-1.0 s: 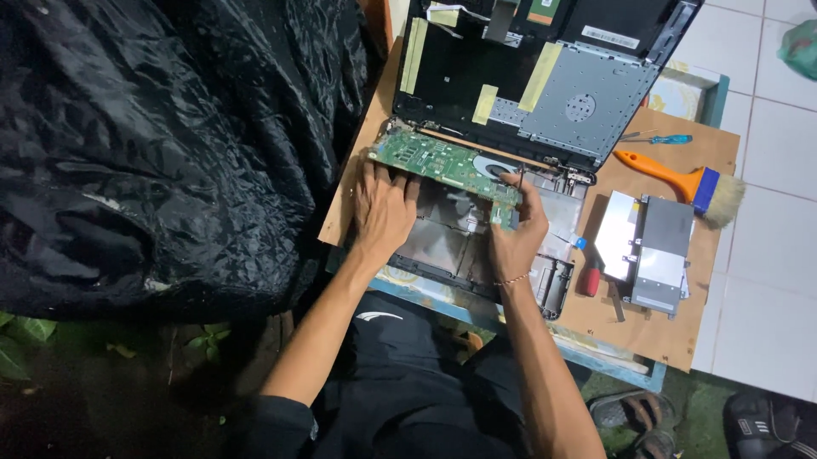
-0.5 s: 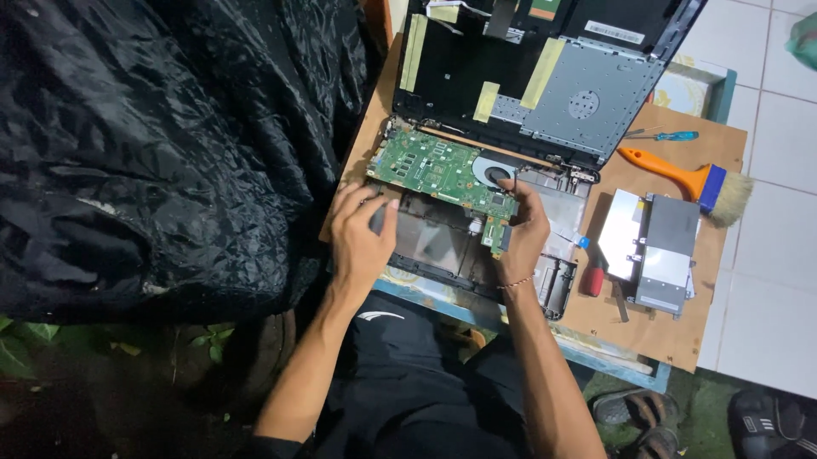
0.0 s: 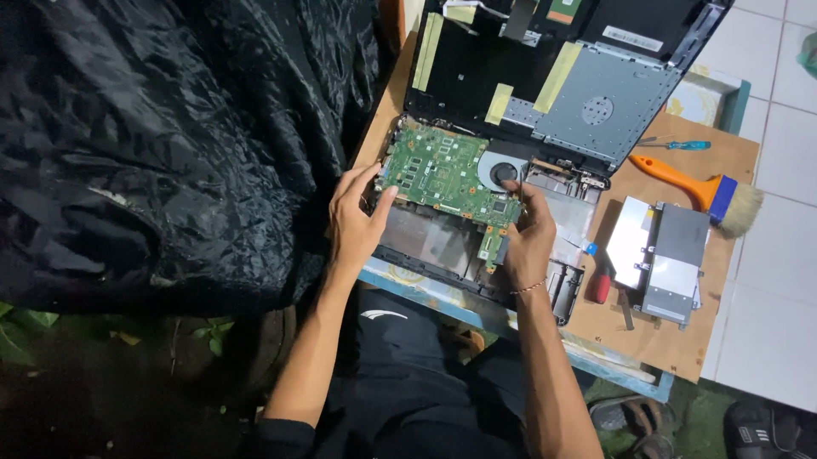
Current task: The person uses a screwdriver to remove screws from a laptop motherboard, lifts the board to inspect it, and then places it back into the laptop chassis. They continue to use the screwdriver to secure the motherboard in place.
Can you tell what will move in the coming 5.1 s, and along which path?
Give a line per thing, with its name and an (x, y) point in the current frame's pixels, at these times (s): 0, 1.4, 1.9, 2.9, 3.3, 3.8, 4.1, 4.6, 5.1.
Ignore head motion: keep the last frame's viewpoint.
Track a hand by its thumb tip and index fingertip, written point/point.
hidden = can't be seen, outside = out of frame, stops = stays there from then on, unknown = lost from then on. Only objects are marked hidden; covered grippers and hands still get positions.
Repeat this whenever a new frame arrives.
yellow-handled screwdriver: (521, 189) (521, 205) (530, 206) (520, 216) stops
left hand: (395, 186)/(381, 164) (386, 186)/(378, 170) (382, 179)/(378, 169) (380, 174)/(380, 174) (350, 179)/(361, 162) (366, 190)/(365, 191) (373, 197)/(370, 193) (370, 199)/(368, 191) (370, 221)/(362, 205)
right hand: (499, 216)/(508, 182) (514, 227)/(497, 184) (520, 217)/(507, 185) (500, 214)/(515, 221) stops

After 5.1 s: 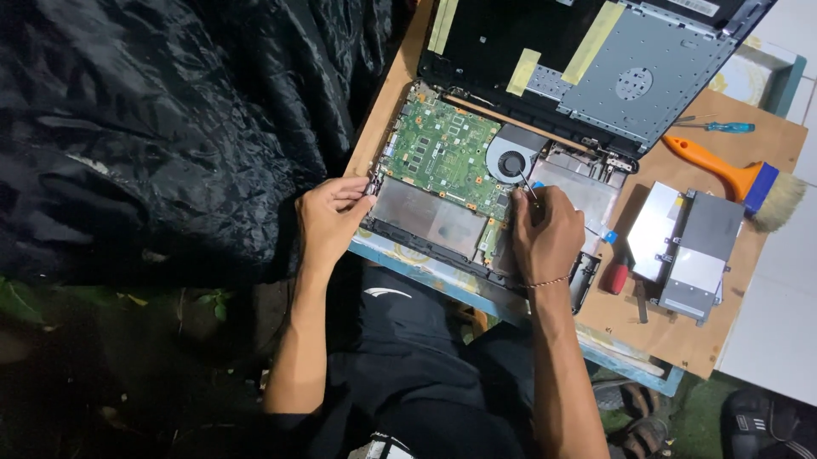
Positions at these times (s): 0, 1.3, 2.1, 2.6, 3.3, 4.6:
yellow-handled screwdriver: (535, 198) (432, 184) (406, 175) (404, 166) (403, 178) (392, 187)
left hand: (375, 198)/(368, 180) (378, 191)/(368, 183) (378, 191)/(367, 182) (378, 193)/(367, 184) (371, 191)/(366, 181) (363, 217)/(368, 182)
right hand: (515, 191)/(527, 200) (423, 189)/(431, 176) (400, 180)/(400, 175) (399, 168)/(398, 164) (396, 180)/(397, 176) (385, 192)/(385, 192)

